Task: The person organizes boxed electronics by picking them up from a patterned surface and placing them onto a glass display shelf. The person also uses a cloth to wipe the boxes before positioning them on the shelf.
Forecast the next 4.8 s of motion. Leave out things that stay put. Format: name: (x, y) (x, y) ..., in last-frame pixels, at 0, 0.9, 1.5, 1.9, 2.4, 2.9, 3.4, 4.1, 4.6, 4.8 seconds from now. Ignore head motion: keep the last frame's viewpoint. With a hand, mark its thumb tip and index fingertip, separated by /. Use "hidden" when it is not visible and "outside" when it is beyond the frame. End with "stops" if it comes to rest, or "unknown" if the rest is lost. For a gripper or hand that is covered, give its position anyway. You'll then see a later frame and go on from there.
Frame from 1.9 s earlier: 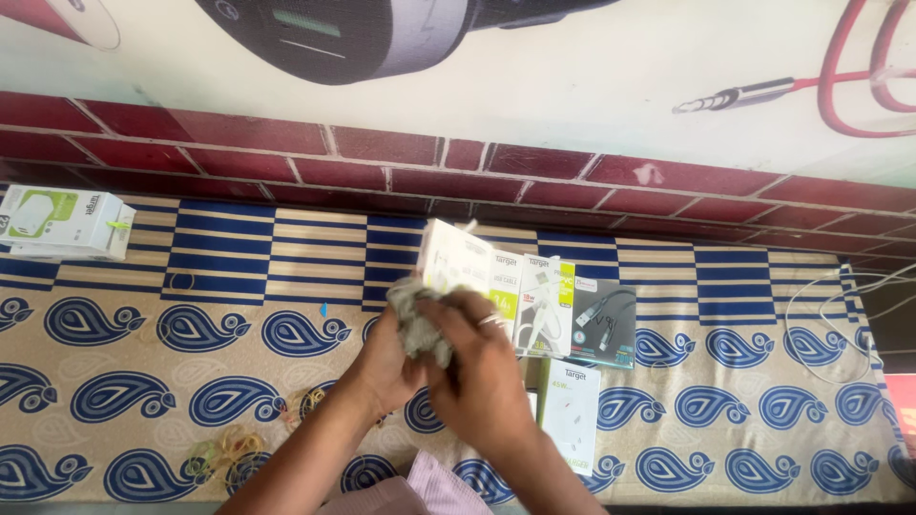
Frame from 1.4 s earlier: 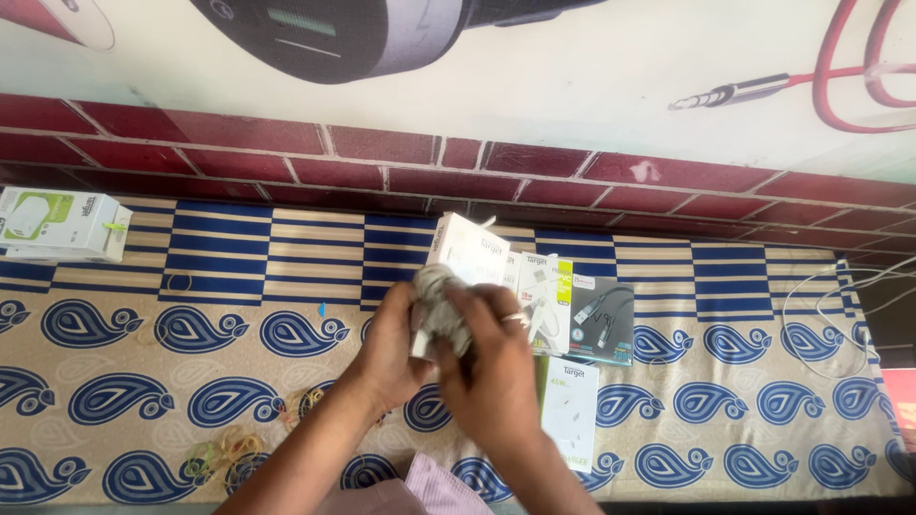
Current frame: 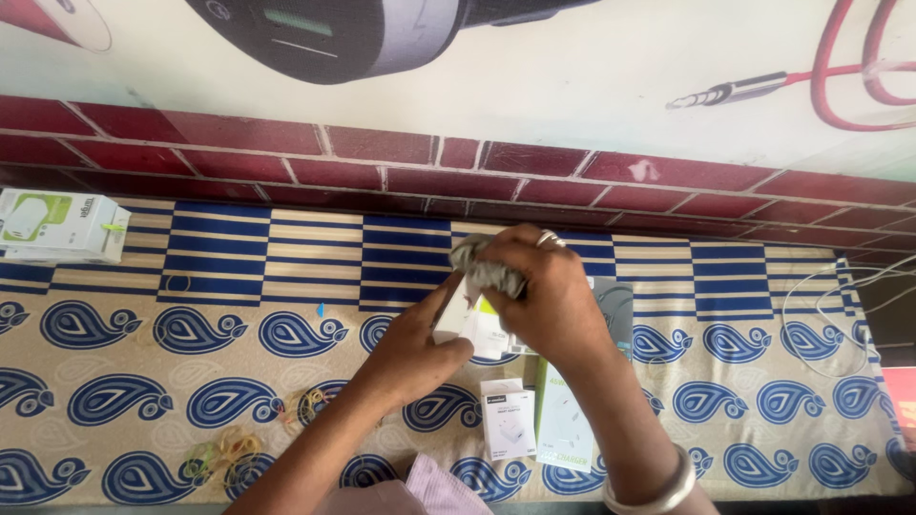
crumpled grey cloth: (487, 267) (493, 266) (486, 273) (484, 250) (472, 275) (473, 281) (496, 248) (479, 278) (487, 278) (500, 268)
left hand: (463, 347)/(458, 273) (467, 345)/(468, 274) (468, 348)/(467, 292) (452, 344)/(453, 266) (448, 347)/(452, 276) (450, 341)/(452, 271) (453, 346)/(453, 261) (461, 342)/(468, 266) stops
right hand: (480, 289)/(476, 255) (489, 288)/(479, 254) (480, 297)/(472, 264) (478, 275)/(473, 241) (467, 294)/(464, 268) (475, 289)/(468, 264) (486, 266)/(479, 244) (485, 286)/(479, 265) (491, 289)/(488, 257) (493, 282)/(496, 253)

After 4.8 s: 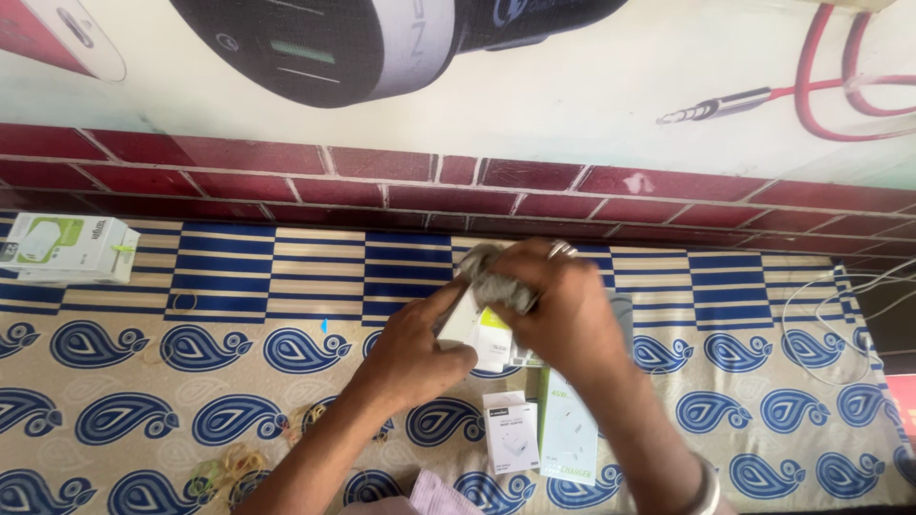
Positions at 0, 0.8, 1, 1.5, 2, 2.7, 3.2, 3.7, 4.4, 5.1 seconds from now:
crumpled grey cloth: (497, 280) (504, 280) (479, 301) (503, 279) (514, 266) (469, 308) (480, 301) (474, 324) (516, 318) (531, 290)
white and green USB cable box: (474, 319) (475, 316) (468, 322) (477, 316) (481, 312) (466, 306) (461, 327) (457, 338) (471, 332) (462, 352)
left hand: (458, 357)/(466, 277) (462, 354)/(465, 276) (462, 351)/(466, 292) (460, 358)/(466, 277) (464, 358)/(467, 275) (459, 354)/(464, 314) (456, 362)/(457, 288) (455, 365)/(460, 301) (462, 380)/(469, 287) (429, 302)/(484, 322)
right hand: (490, 295)/(492, 266) (497, 300)/(497, 268) (479, 325)/(476, 290) (496, 301)/(492, 266) (508, 289)/(505, 254) (474, 334)/(468, 292) (468, 315)/(476, 285) (483, 349)/(471, 302) (496, 336)/(516, 303) (534, 310)/(536, 271)

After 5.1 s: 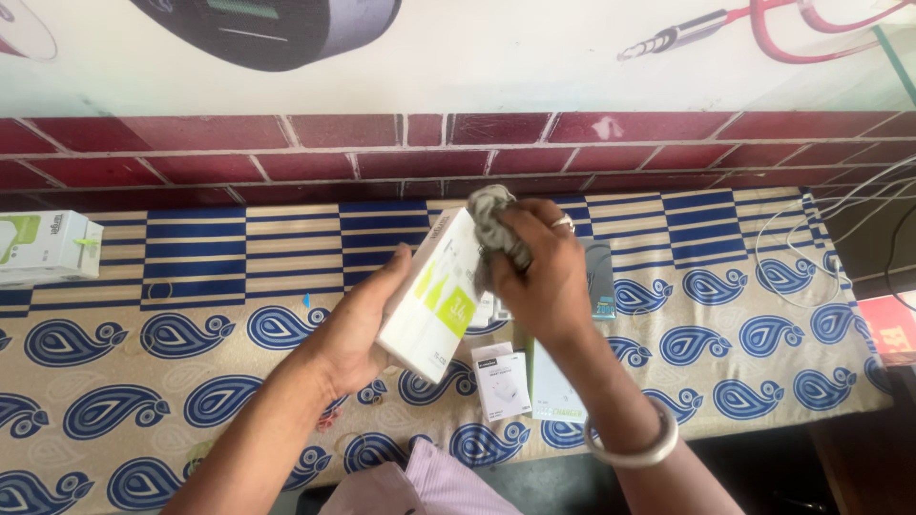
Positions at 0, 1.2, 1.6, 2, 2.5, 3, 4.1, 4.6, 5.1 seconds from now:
crumpled grey cloth: (497, 226) (499, 236) (490, 263) (504, 245) (467, 291) (474, 273) (539, 259) (525, 253) (513, 268)
white and green USB cable box: (435, 296) (438, 305) (429, 279) (445, 275) (396, 233) (404, 239) (353, 303) stops
left hand: (396, 248)/(456, 266) (460, 328)/(433, 255) (442, 340)/(406, 210) (451, 341)/(420, 218) (400, 222)/(396, 221) (400, 240)/(414, 207) (341, 305)/(333, 264) (480, 280)/(435, 243) (474, 285)/(425, 249)
right hand: (502, 246)/(500, 206) (499, 259)/(497, 230) (515, 281)/(508, 239) (503, 251)/(492, 227) (467, 320)/(474, 278) (469, 276)/(470, 257) (543, 247)/(540, 237) (525, 240)/(524, 230) (509, 256)/(510, 249)

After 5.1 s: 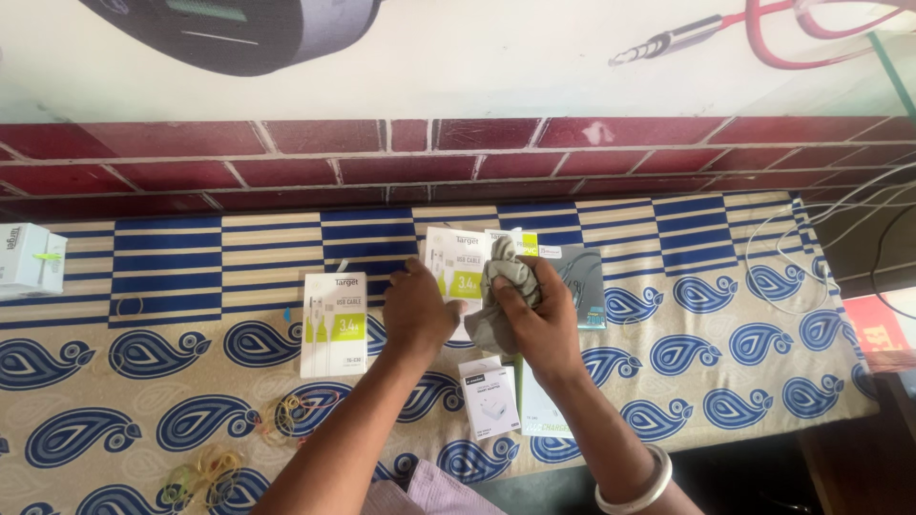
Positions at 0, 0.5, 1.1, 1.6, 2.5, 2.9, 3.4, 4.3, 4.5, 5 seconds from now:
crumpled grey cloth: (502, 293) (503, 299) (482, 297) (446, 297) (478, 264) (498, 237) (423, 314) (464, 238) (475, 244) (424, 332)
white and green USB cable box: (457, 278) (456, 286) (452, 281) (444, 286) (372, 318) (399, 337) (366, 310) (392, 414) (351, 422) (340, 304)
left hand: (463, 305)/(411, 267) (473, 315)/(412, 266) (458, 301)/(431, 279) (428, 269)/(430, 241) (386, 270)/(400, 237) (443, 338)/(418, 238) (382, 261)/(435, 240) (441, 349)/(447, 275) (417, 371)/(429, 273) (351, 248)/(397, 232)
right hand: (498, 281)/(499, 272) (497, 293)/(500, 285) (482, 298)/(489, 289) (458, 316)/(445, 280) (471, 268)/(477, 246) (502, 249)/(508, 219) (438, 334)/(435, 287) (472, 249)/(464, 209) (475, 239)/(472, 236) (430, 366)/(429, 325)

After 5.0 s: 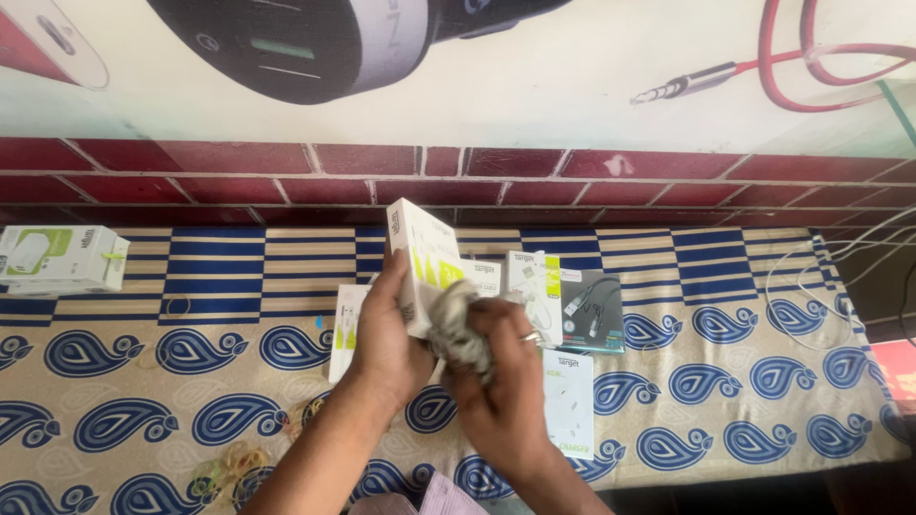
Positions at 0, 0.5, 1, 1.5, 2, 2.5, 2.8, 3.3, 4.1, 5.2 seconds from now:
crumpled grey cloth: (458, 329) (479, 311) (449, 295) (442, 317) (460, 292) (454, 291) (442, 311) (446, 349) (525, 326) (520, 313)
white and green USB cable box: (425, 266) (424, 274) (464, 302) (450, 283) (436, 298) (424, 320) (432, 333) (430, 324) (368, 327) (368, 321)
left hand: (396, 252)/(434, 242) (413, 262)/(420, 228) (417, 300)/(460, 278) (411, 285)/(451, 268) (425, 282)/(406, 225) (429, 304)/(415, 276) (395, 285)/(448, 281) (407, 281)/(447, 288) (347, 319)/(336, 290) (387, 321)/(382, 280)
right hand: (462, 362)/(463, 322) (486, 354)/(483, 306) (481, 322)/(465, 273) (457, 349)/(456, 309) (456, 311)/(451, 282) (463, 333)/(465, 286) (455, 343)/(452, 306) (452, 375)/(451, 340) (522, 316)/(519, 312) (517, 301)/(514, 298)

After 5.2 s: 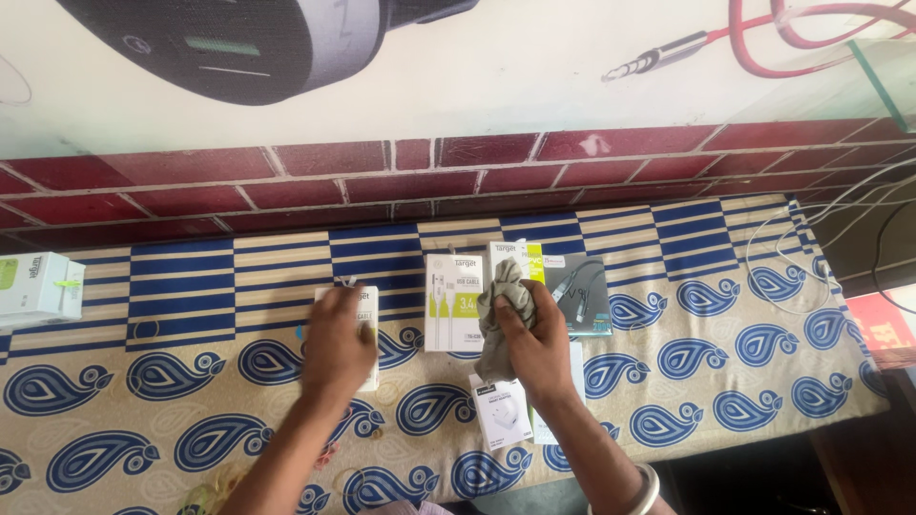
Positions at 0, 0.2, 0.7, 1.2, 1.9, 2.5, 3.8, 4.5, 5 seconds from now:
crumpled grey cloth: (504, 310) (514, 312) (525, 319) (522, 324) (460, 316) (457, 317) (444, 338) (458, 339) (469, 349)
white and green USB cable box: (454, 303) (454, 303) (454, 303) (460, 305) (463, 308) (454, 324) (422, 331) (438, 340) (454, 393)
left hand: (368, 327)/(360, 286) (457, 324)/(410, 282) (464, 329)/(428, 301) (449, 333)/(424, 324) (424, 284)/(459, 283) (411, 284)/(467, 299) (412, 300)/(408, 257) (415, 299)/(393, 230) (421, 308)/(442, 275)
right hand: (500, 298)/(497, 295) (512, 301)/(512, 297) (522, 306)/(521, 299) (519, 312)/(517, 310) (467, 346)/(463, 315) (463, 359)/(463, 314) (471, 365)/(464, 324) (477, 382)/(477, 324) (478, 337)/(460, 296)

